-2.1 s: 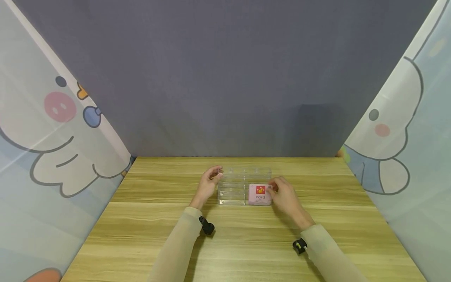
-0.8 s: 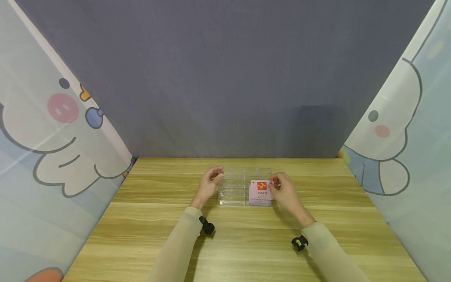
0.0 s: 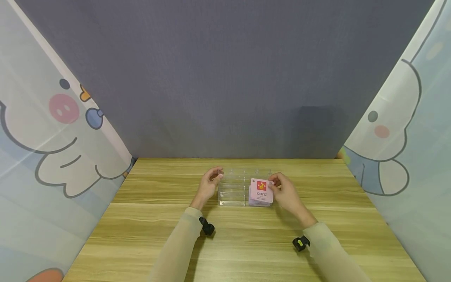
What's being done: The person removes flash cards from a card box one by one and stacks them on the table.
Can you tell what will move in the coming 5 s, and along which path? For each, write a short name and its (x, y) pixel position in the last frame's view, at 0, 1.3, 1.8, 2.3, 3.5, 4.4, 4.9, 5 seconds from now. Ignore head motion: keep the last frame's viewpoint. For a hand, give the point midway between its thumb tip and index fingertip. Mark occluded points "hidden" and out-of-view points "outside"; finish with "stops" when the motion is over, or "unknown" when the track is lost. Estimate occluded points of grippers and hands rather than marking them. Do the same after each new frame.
pink flash card labeled "card": (261, 190) (263, 191) (262, 192) (264, 197) (263, 207) (263, 216) (264, 220) (264, 220)
right hand: (271, 186) (274, 186) (273, 187) (275, 191) (273, 202) (272, 211) (273, 215) (272, 215)

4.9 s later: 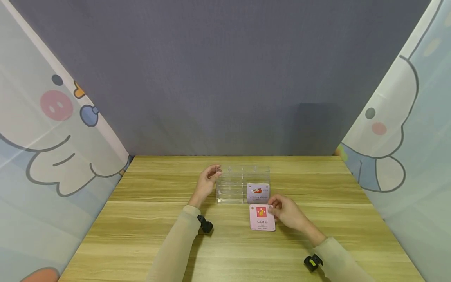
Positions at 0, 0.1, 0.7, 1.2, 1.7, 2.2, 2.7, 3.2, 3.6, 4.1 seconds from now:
right hand: (271, 213) (270, 213) (269, 216) (267, 218) (268, 220) (268, 221) (270, 217) (270, 208) (269, 201) (269, 195)

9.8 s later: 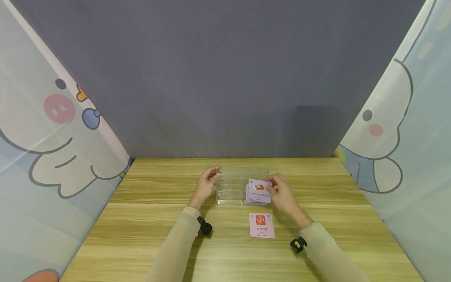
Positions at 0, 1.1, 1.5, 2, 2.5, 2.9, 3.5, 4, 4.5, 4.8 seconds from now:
purple "running shoes" flash card: (259, 191) (260, 193) (259, 195) (260, 197) (261, 200) (262, 202) (263, 205) (263, 208) (263, 212) (263, 214)
right hand: (267, 186) (268, 189) (268, 190) (268, 192) (270, 195) (270, 197) (272, 200) (271, 203) (271, 207) (270, 209)

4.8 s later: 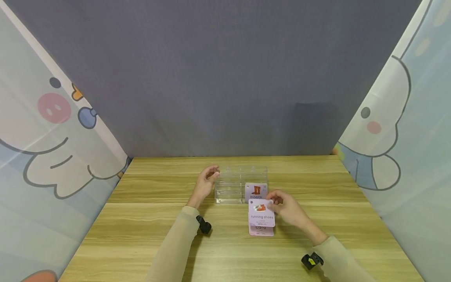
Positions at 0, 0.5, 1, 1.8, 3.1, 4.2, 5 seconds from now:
purple "running shoes" flash card: (261, 212) (262, 217) (261, 219) (261, 221) stops
right hand: (269, 207) (269, 212) (268, 214) stops

